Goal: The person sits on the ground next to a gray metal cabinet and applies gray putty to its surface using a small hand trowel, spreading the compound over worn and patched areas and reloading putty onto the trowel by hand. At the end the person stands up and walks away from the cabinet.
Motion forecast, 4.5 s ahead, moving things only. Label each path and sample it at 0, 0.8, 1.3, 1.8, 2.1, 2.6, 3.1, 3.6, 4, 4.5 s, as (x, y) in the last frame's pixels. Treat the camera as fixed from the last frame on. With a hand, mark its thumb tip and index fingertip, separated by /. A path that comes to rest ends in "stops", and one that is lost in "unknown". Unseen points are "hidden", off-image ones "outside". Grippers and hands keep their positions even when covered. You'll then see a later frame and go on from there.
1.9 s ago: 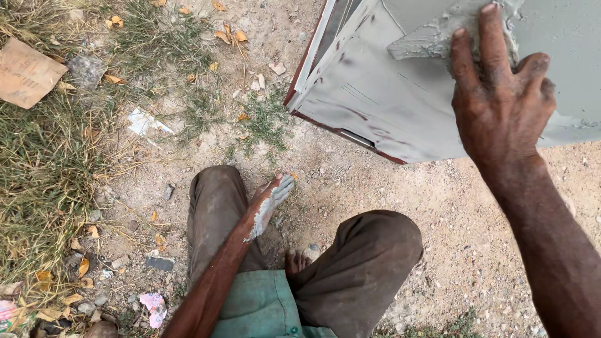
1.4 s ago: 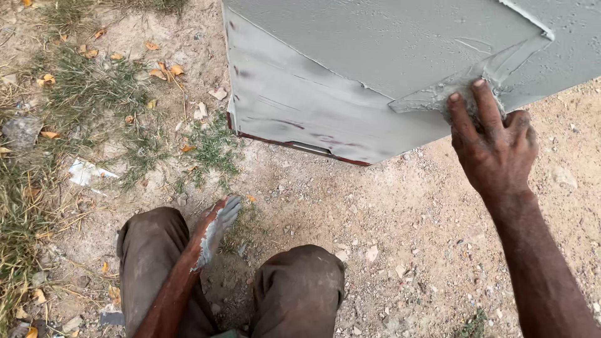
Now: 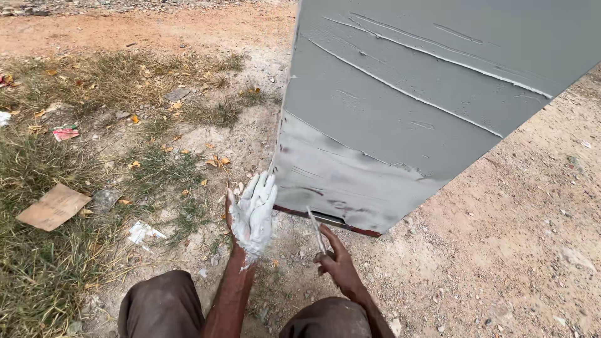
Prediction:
putty-covered hand trowel: (318, 237) (386, 50) (339, 29) (399, 56) (549, 103) (356, 233) (311, 261) (337, 191) (314, 135) (311, 139)
left hand: (225, 196)/(260, 177) (207, 215)/(247, 202) (206, 223)/(236, 206) (226, 222)/(253, 222) (231, 223)/(255, 226) (314, 199)/(353, 204) (247, 207)/(281, 205) (220, 200)/(252, 197) (230, 235)/(255, 229) (237, 240)/(259, 240)
right hand: (322, 257)/(322, 228) (398, 113)/(386, 62) (373, 70)/(340, 34) (423, 104)/(398, 60) (554, 162)/(534, 118) (374, 266)/(368, 227) (312, 284)/(308, 251) (336, 218)/(336, 185) (352, 142)/(328, 129) (347, 148)/(327, 134)

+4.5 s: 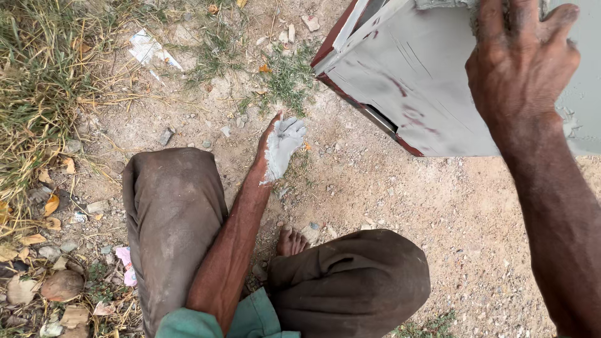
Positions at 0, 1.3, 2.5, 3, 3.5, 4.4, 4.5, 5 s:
putty-covered hand trowel: (465, 5) (438, 176) (340, 155) hidden hidden (374, 137) (374, 151) (375, 144)
left hand: (278, 107)/(297, 112) (353, 131)/(355, 126) (249, 69)/(321, 55) (251, 53)/(305, 43) (257, 60)/(297, 58) (287, 91)/(350, 98) (291, 94)/(357, 103) (295, 91)/(346, 95)
right hand: (510, 49)/(505, 7) (424, 193)/(442, 167) (345, 191)/(343, 154) unknown

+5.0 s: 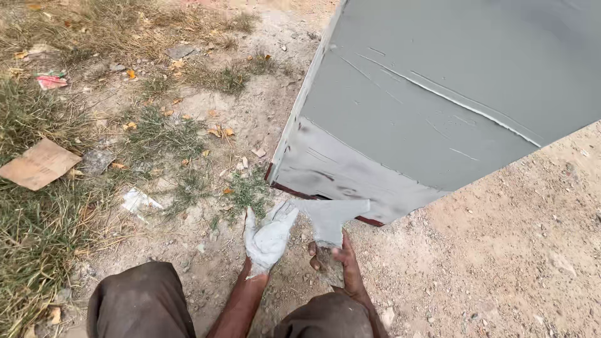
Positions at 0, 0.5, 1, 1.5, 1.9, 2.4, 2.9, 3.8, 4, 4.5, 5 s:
putty-covered hand trowel: (328, 223) (388, 203) (366, 49) (357, 54) (424, 83) outside (322, 237) (325, 252) (353, 196) (344, 171) (336, 152)
left hand: (247, 200)/(289, 193) (226, 185)/(265, 174) (220, 201)/(252, 189) (227, 202)/(258, 194) (233, 204)/(257, 203) (257, 207)/(278, 213) (297, 201)/(330, 198) (310, 224)/(311, 228) (270, 203)/(279, 207) (250, 224)/(261, 223) (254, 237)/(260, 237)
right hand: (330, 251)/(334, 223) (378, 230)/(386, 197) (404, 69)/(393, 41) (396, 80)/(373, 43) (452, 118)/(434, 75) (592, 221)/(589, 180) (328, 283)/(329, 241) (354, 260)/(318, 259) (357, 219)/(353, 187) (356, 147)/(343, 140) (364, 164)/(347, 150)

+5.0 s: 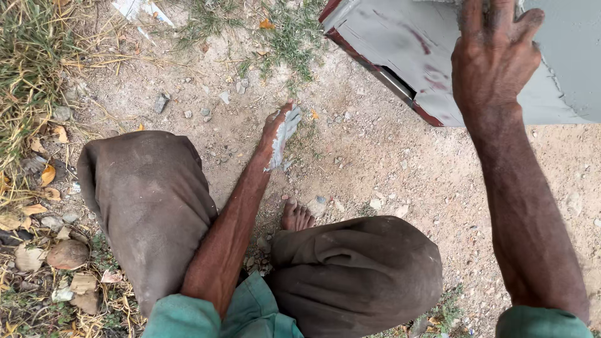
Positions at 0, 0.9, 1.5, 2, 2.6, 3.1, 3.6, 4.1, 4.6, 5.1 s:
putty-covered hand trowel: (458, 3) (513, 124) (383, 131) (369, 121) (492, 151) outside outside outside outside (347, 143)
left hand: (292, 99)/(295, 98) (280, 106)/(277, 106) (369, 80)/(401, 96) (251, 22)/(331, 13) (256, 26)/(312, 25) (253, 47)/(291, 44) (259, 55)/(293, 53) (262, 58)/(287, 64) (358, 86)/(381, 92) (298, 66)/(341, 61)
right hand: (490, 38)/(483, 3) (488, 138)/(504, 126) (365, 173)/(388, 130) (360, 156)/(378, 117) (495, 174)/(478, 148) outside outside outside outside (336, 177)/(349, 137)

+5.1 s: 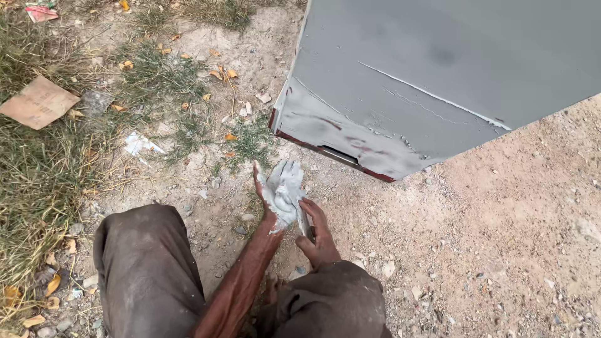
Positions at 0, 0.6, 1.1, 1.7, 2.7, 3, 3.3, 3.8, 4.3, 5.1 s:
putty-covered hand trowel: (300, 208) (336, 204) (301, 223) (337, 123) (365, 107) (387, 135) (413, 153) (430, 176) (315, 206) (322, 202)
left hand: (249, 160)/(287, 151) (229, 161)/(277, 153) (306, 152)/(307, 138) (242, 165)/(252, 165) (252, 186)/(260, 189) (243, 190)/(247, 191) (238, 190)/(241, 193) (260, 199)/(258, 197) (300, 173)/(324, 175) (233, 170)/(277, 158)
right hand: (299, 240)/(301, 203) (345, 226)/(326, 207) (320, 220)/(297, 212) (346, 162)/(343, 125) (366, 130)/(349, 113) (404, 154)/(387, 138) (422, 173)/(414, 160) (425, 193)/(429, 175) (314, 244)/(318, 202) (332, 221)/(316, 202)

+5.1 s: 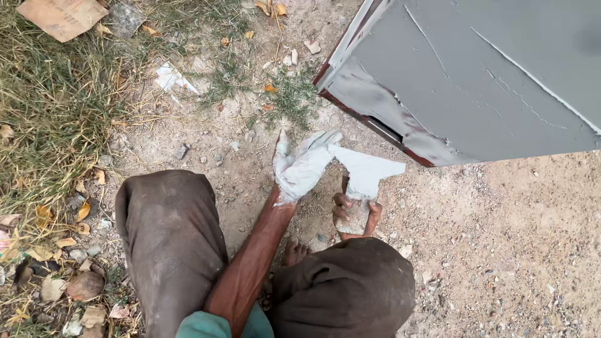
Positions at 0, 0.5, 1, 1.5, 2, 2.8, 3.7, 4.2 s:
putty-covered hand trowel: (362, 178) outside outside (337, 99) (368, 179) (433, 22) (446, 54) (600, 170)
left hand: (274, 127)/(324, 123) (259, 115)/(297, 105) (253, 126)/(288, 111) (242, 135)/(267, 122) (273, 127)/(326, 125) (256, 122)/(291, 113) (258, 128)/(287, 123) (275, 135)/(303, 138)
right hand: (370, 200)/(355, 177) outside outside (356, 125)/(342, 102) (383, 204)/(358, 186) (451, 56)/(445, 23) (472, 85)/(463, 49) (582, 207)/(586, 176)

